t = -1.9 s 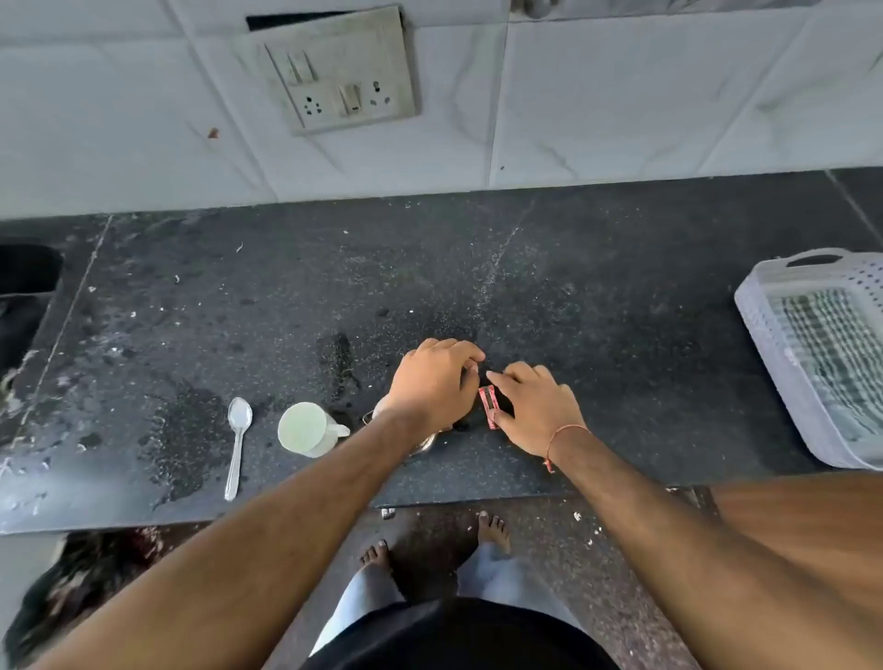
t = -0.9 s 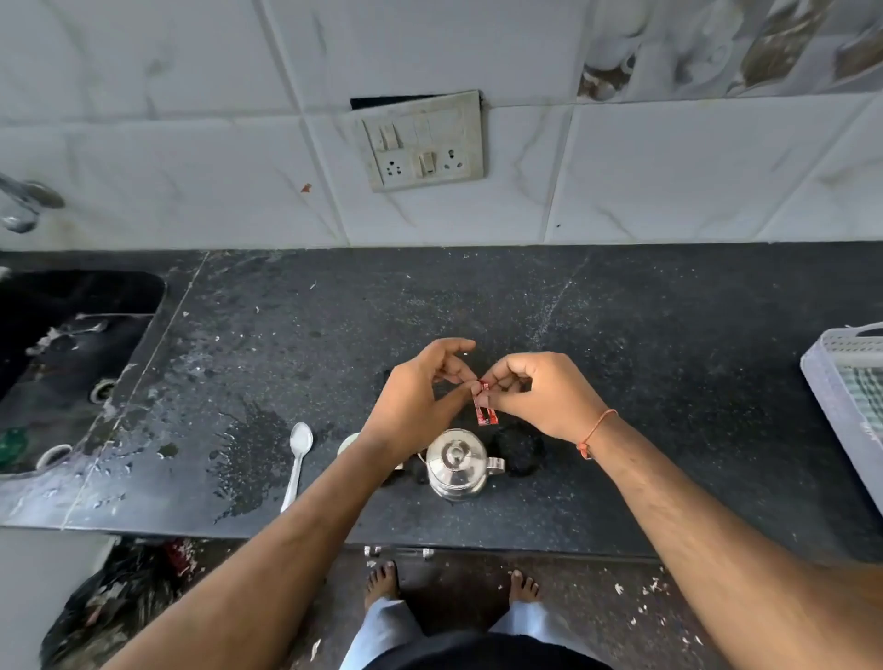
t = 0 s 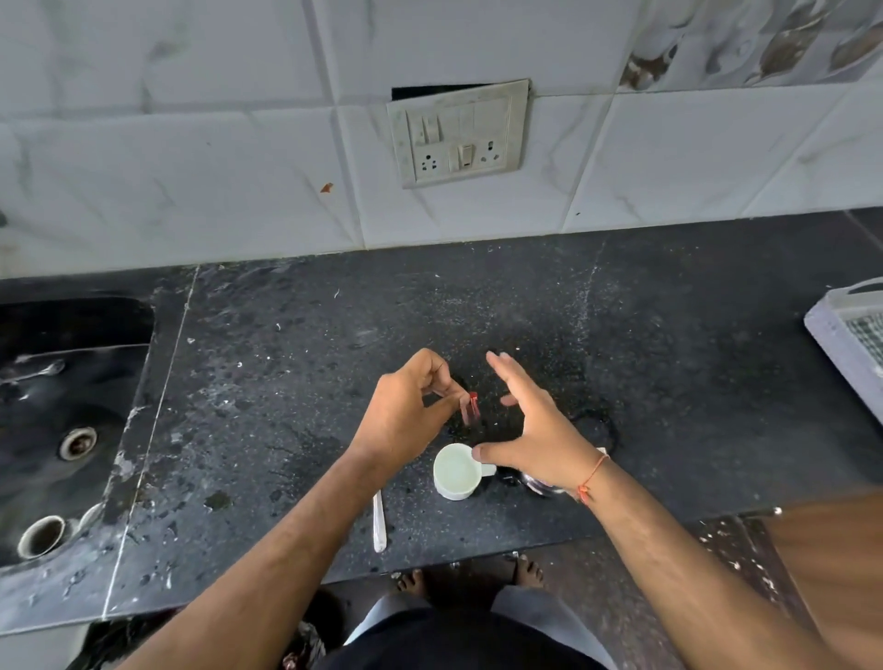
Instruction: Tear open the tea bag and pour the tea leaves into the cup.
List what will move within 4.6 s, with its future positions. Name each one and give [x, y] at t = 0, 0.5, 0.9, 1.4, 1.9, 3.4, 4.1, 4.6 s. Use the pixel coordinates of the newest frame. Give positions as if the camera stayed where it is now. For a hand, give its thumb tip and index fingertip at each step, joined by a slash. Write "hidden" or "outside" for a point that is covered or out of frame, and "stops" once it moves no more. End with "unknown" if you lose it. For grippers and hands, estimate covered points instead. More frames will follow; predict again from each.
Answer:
small red tea sachet: [469, 407] [477, 403] [469, 403] [465, 412] [461, 422] [472, 434] [460, 425] [465, 430]
left hand: [458, 397]/[442, 389] [466, 388]/[448, 381] [459, 389]/[440, 381] [463, 398]/[446, 384] [454, 405]/[440, 400] [448, 402]/[450, 406] [458, 391]/[445, 384] [465, 395]/[465, 382]
right hand: [474, 449]/[484, 359] [478, 425]/[500, 355] [477, 421]/[486, 367] [476, 409]/[474, 409] [467, 420]/[474, 418] [479, 403]/[474, 408] [471, 396]/[465, 397] [474, 407]/[483, 409]

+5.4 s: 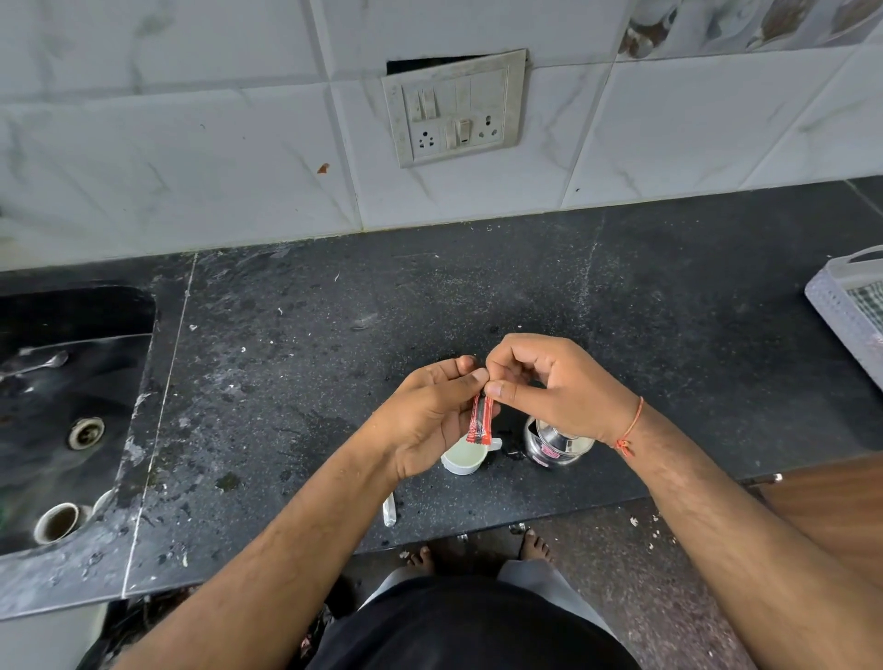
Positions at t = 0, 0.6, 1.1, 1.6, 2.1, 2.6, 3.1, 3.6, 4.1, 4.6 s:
small red tea sachet: [481, 416] [481, 368] [474, 381] [480, 411] [485, 405] [481, 403] [476, 411] [485, 412] stops
left hand: [491, 378]/[494, 373] [474, 387]/[477, 382] [455, 369]/[454, 347] [464, 382]/[466, 361] [470, 382]/[472, 360] [471, 383]/[475, 361] [465, 382]/[463, 343] [464, 381]/[473, 347] [474, 383]/[489, 366] [466, 377]/[477, 346]
right hand: [491, 391]/[499, 390] [501, 370]/[510, 338] [476, 407]/[481, 388] [481, 389]/[483, 391] [487, 384]/[491, 388] [487, 385]/[490, 389] [482, 389]/[489, 394] [482, 384]/[487, 390] stops

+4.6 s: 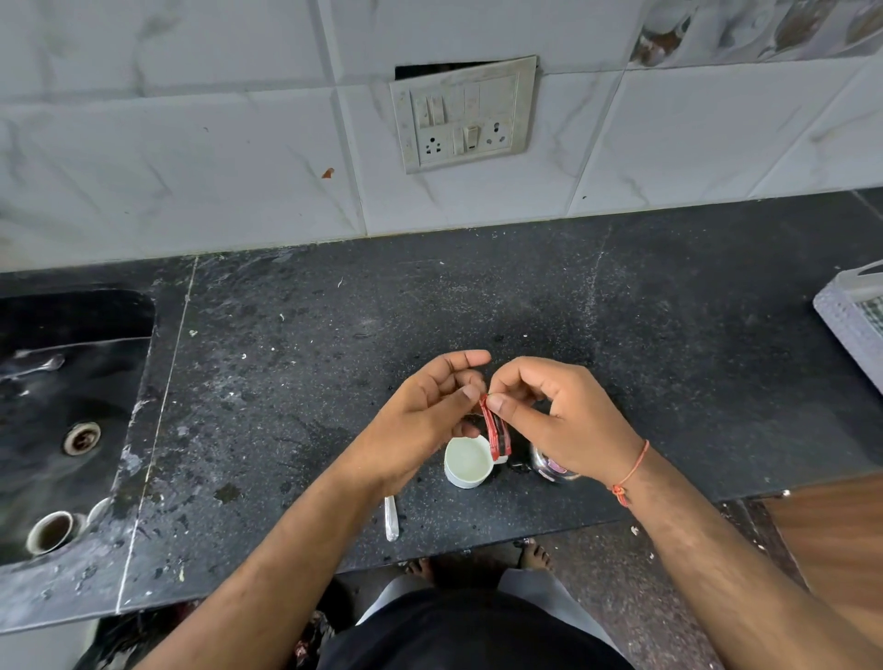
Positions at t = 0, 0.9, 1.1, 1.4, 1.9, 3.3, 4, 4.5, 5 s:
small red tea sachet: [495, 430] [490, 441] [490, 440] [491, 439] [495, 430] [471, 472] [470, 473] [473, 469] [480, 461]
left hand: [474, 393]/[486, 361] [479, 398]/[499, 363] [479, 397]/[500, 363] [478, 395]/[498, 361] [479, 391]/[494, 349] [454, 452]/[463, 432] [449, 461]/[447, 465] [449, 464]/[446, 470] [443, 458]/[431, 464]
right hand: [495, 401]/[495, 404] [493, 407]/[496, 411] [491, 408]/[495, 407] [495, 404]/[490, 403] [496, 398]/[490, 396] [471, 448]/[470, 454] [467, 448]/[467, 456] [477, 443]/[474, 452] [481, 435]/[476, 441]

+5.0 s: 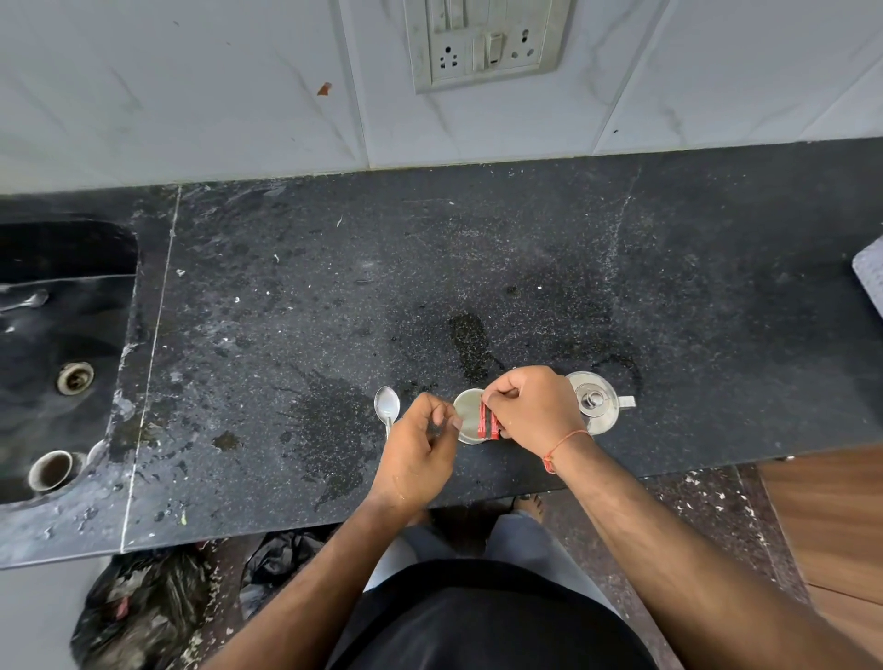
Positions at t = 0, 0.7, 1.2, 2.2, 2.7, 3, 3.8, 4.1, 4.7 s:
small red tea sachet: [488, 420] [492, 429] [475, 408] [481, 403] stops
left hand: [450, 415]/[438, 423] [420, 426]/[443, 413] [470, 414]/[479, 411] [466, 408]/[471, 409] [468, 408]/[473, 406] [465, 402]/[473, 402] [461, 404]/[468, 400] [461, 406]/[468, 402] [459, 408]/[467, 409]
right hand: [490, 393]/[485, 400] [480, 406]/[482, 406] [477, 409]/[479, 398] [497, 398]/[494, 392] [505, 396]/[498, 395] [498, 401]/[492, 398] [492, 401]/[492, 400] [495, 404]/[494, 404] [496, 393]/[495, 395]

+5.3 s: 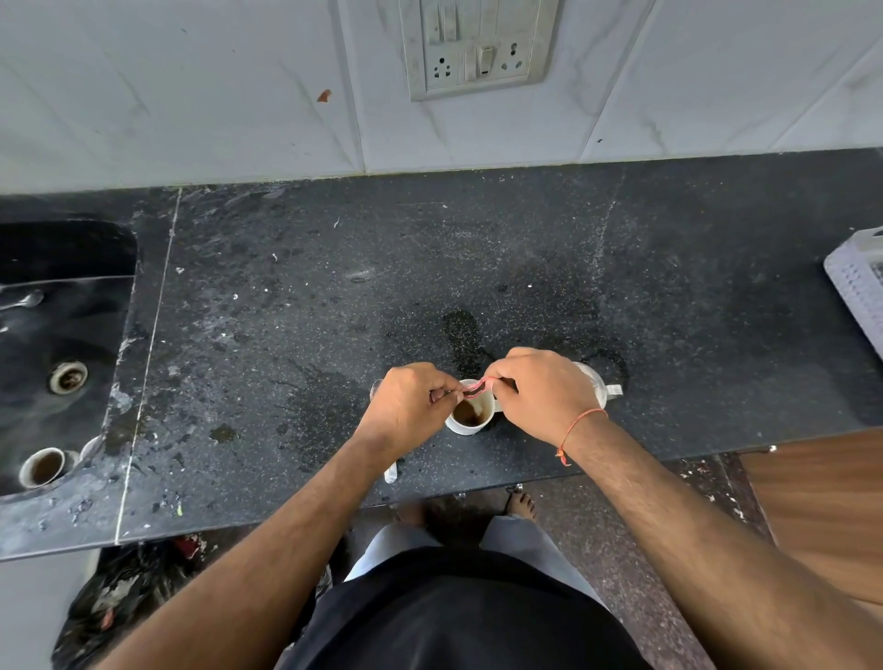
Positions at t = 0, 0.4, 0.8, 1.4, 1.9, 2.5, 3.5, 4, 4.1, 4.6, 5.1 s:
left hand: [454, 394]/[463, 395] [459, 394]/[467, 393] [460, 393]/[468, 390] [460, 390]/[465, 394] [467, 392]/[470, 395] [468, 397]/[472, 396] [464, 382]/[469, 388] [469, 383]/[471, 388] [469, 385]/[473, 388] [474, 395]/[477, 389] [471, 399]/[467, 397]
right hand: [492, 372]/[485, 378] [492, 376]/[483, 384] [481, 382]/[479, 380] [482, 381]/[480, 379] [489, 387]/[493, 390] [487, 389]/[488, 391] [485, 402]/[490, 327] [481, 391]/[489, 360] [481, 383]/[489, 375] [483, 378]/[489, 382] [479, 384]/[482, 386]

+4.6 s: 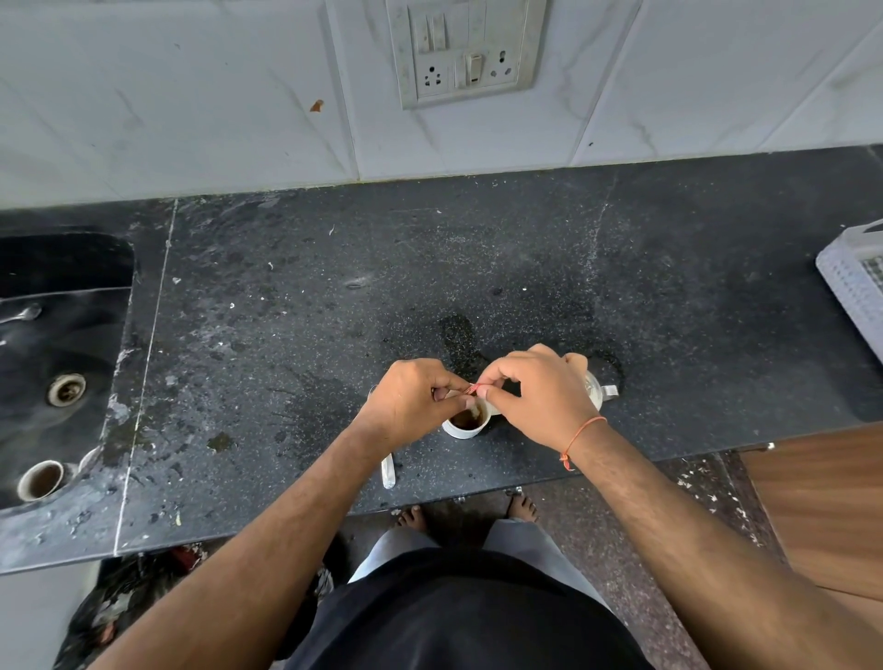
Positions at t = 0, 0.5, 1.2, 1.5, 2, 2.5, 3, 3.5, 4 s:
left hand: [469, 399]/[473, 393] [467, 403]/[463, 401] [463, 397]/[467, 395] [455, 398]/[463, 392] stops
right hand: [478, 382]/[484, 386] [474, 388]/[478, 390] [474, 386]/[479, 387] [474, 383]/[486, 393] [470, 396]/[480, 398] [464, 400]/[478, 400] [477, 385]/[484, 394] stops

